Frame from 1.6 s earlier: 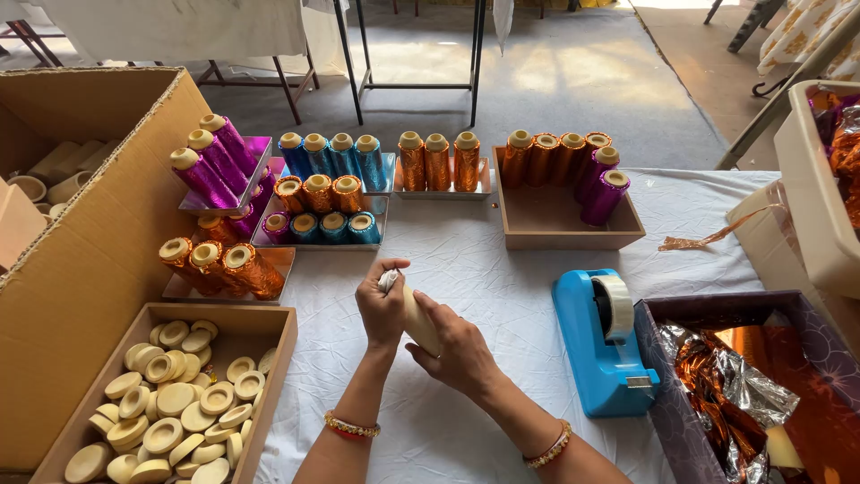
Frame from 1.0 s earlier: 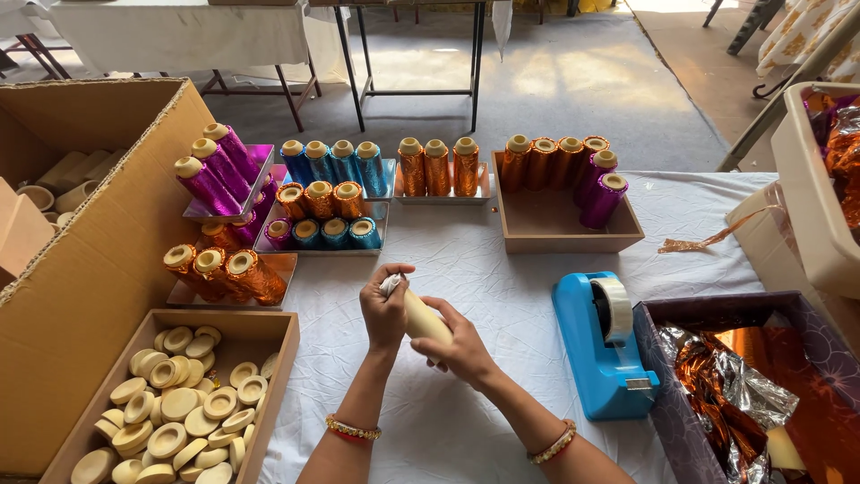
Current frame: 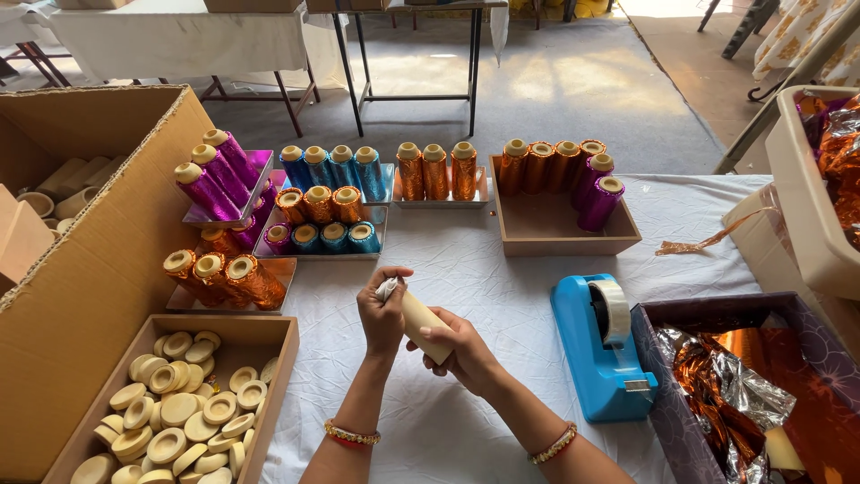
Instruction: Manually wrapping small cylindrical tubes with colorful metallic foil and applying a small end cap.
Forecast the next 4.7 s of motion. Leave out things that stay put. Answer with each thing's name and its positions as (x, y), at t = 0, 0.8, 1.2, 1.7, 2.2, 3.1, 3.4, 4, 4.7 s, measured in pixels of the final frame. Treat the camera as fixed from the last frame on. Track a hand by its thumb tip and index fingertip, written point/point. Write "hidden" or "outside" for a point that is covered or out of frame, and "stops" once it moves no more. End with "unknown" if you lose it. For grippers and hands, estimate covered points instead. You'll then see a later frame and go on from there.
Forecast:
plain cream cardboard tube: (423, 324) (421, 322) (422, 324) (421, 325) (435, 309) (440, 303) (434, 306) (455, 293) (473, 281)
small whitish cloth: (387, 289) (394, 287) (396, 288) (394, 288) (386, 273) (416, 309) (413, 309) hidden hidden
left hand: (401, 281)/(409, 278) (404, 279)/(414, 276) (408, 281)/(416, 276) (404, 284)/(414, 279) (363, 261)/(374, 250) (446, 342)/(454, 294) (433, 334)/(421, 311) (414, 308)/(384, 271) (413, 304)/(392, 263)
right hand: (427, 329)/(412, 314) (411, 345)/(423, 296) (413, 348)/(422, 293) (412, 352)/(420, 299) (439, 314)/(429, 286) (452, 311)/(456, 303) (438, 322)/(443, 315) (448, 310)/(465, 266) (339, 350)/(328, 345)

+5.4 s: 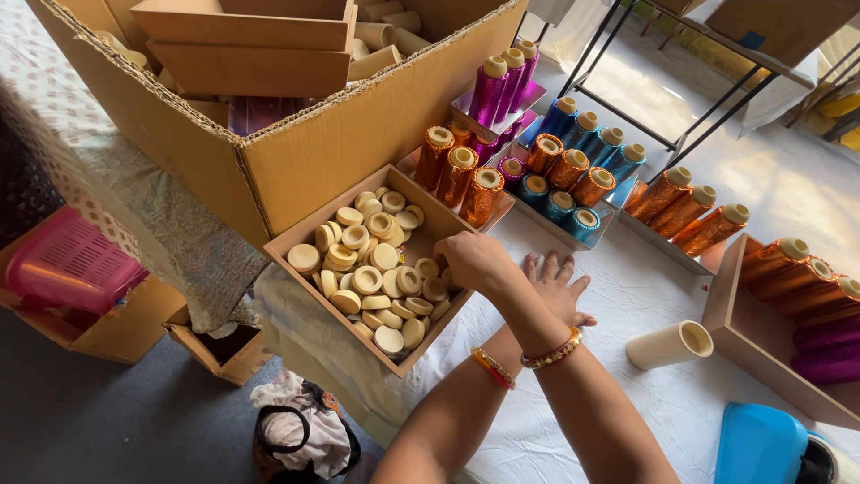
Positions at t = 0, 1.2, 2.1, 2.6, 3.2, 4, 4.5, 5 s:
small whitish cloth: hidden (560, 288) (605, 324) (625, 331) (632, 333) (608, 330) (644, 338) (626, 330)
small cream end cap: hidden (594, 340) (589, 315) (621, 320) (625, 320) (597, 316) (607, 311) (610, 318)
left hand: (594, 324)/(587, 276) (566, 299)/(558, 276) (596, 330)/(595, 309) (626, 325)/(622, 317) (621, 327)/(628, 316) (602, 321)/(599, 311) (605, 315)/(606, 303) (616, 338)/(618, 325)
right hand: (454, 280)/(445, 264) (608, 341)/(621, 312) (609, 340)/(622, 320) (633, 335)/(627, 313) (641, 337)/(635, 315) (614, 337)/(608, 322) (646, 339)/(641, 328) (630, 337)/(636, 316)

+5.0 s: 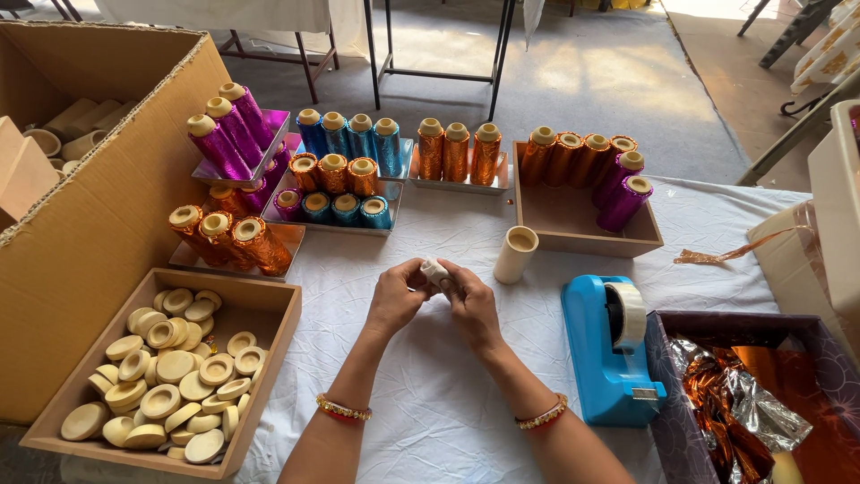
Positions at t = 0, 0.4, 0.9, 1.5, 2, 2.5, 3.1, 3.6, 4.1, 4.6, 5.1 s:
small whitish cloth: (437, 276) (447, 270) (446, 272) (450, 267) (450, 272) (440, 264) (426, 278) (420, 283) (426, 285) (433, 287) (441, 265)
left hand: (438, 286)/(434, 274) (441, 277)/(438, 264) (441, 278)/(438, 267) (438, 271)/(433, 266) (432, 272)/(428, 261) (433, 268)/(437, 254) (407, 263)/(421, 244) (410, 263)/(396, 232) (414, 252)/(446, 255) (406, 249)/(428, 240) (439, 261)/(448, 248)
right hand: (442, 280)/(439, 259) (451, 273)/(443, 257) (451, 273)/(445, 256) (453, 270)/(444, 255) (450, 273)/(444, 260) (442, 276)/(441, 265) (433, 287)/(429, 268) (423, 296)/(415, 279) (429, 289)/(424, 273) (435, 283)/(426, 271) (445, 275)/(441, 257)

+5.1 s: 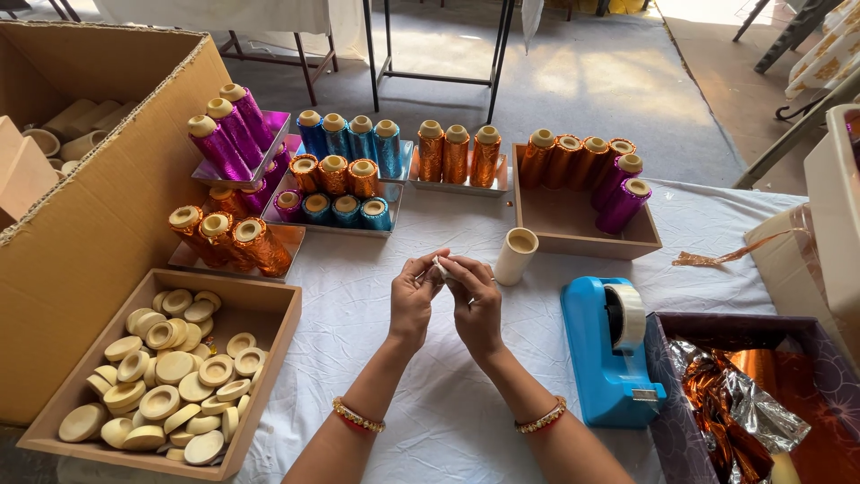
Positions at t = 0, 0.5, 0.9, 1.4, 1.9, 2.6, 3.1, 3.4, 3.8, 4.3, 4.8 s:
small whitish cloth: (441, 269) (427, 291) (441, 279) (438, 274) (437, 281) (416, 294) (419, 297) (441, 287) (447, 284) (436, 283) (428, 283)
left hand: (438, 265)/(447, 252) (406, 259)/(424, 254) (425, 273)/(443, 245) (427, 266)/(451, 247) (420, 261)/(456, 252) (379, 253)/(441, 243) (381, 256)/(446, 248) (398, 264)/(456, 255) (387, 259)/(446, 248) (394, 262)/(453, 255) (402, 264)/(457, 259)
right hand: (445, 279)/(440, 261) (431, 293)/(421, 277) (446, 284)/(441, 270) (442, 286)/(441, 270) (437, 287)/(438, 271) (422, 303)/(419, 286) (421, 309)/(416, 294) (442, 289)/(439, 276) (439, 288)/(437, 274) (440, 292)/(436, 277) (431, 294)/(432, 279)

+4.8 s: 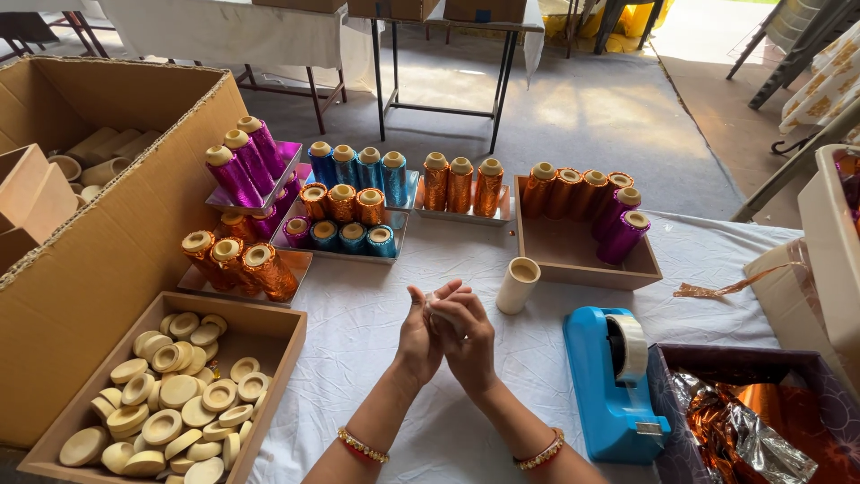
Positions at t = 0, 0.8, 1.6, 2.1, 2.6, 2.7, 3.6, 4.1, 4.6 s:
small whitish cloth: (431, 305) (441, 310) (461, 297) (454, 296) (453, 307) (453, 304) stops
small cream end cap: (432, 315) (428, 312) (435, 290) (441, 293) (442, 304) stops
left hand: (406, 287)/(460, 283) (384, 282)/(444, 271) (437, 290)/(435, 270) (445, 299)/(445, 285) (452, 313)/(446, 295) stops
right hand: (435, 317)/(435, 301) (438, 316)/(434, 299) (455, 300)/(455, 284) (457, 305)/(454, 287) (453, 308)/(448, 290) stops

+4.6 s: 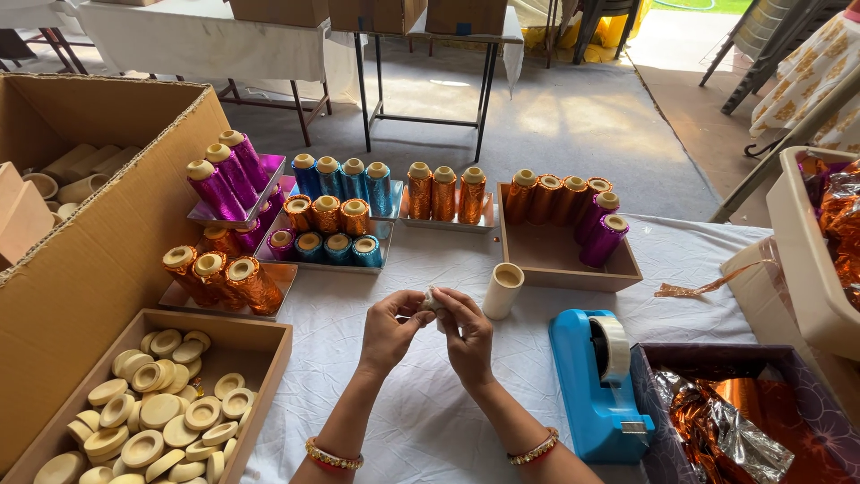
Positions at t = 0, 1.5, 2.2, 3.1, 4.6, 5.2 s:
small whitish cloth: (435, 305) (442, 305) (436, 301) (443, 309) (429, 305) (433, 331)
left hand: (434, 313)/(430, 302) (432, 306)/(427, 302) (436, 316)/(435, 301) (432, 309)/(436, 302) (414, 305)/(417, 287) (427, 318)/(425, 294)
right hand: (438, 310)/(433, 291) (446, 307)/(443, 288) (442, 310)/(438, 289) (446, 308)/(443, 288) (426, 318)/(425, 302) (431, 318)/(420, 307)

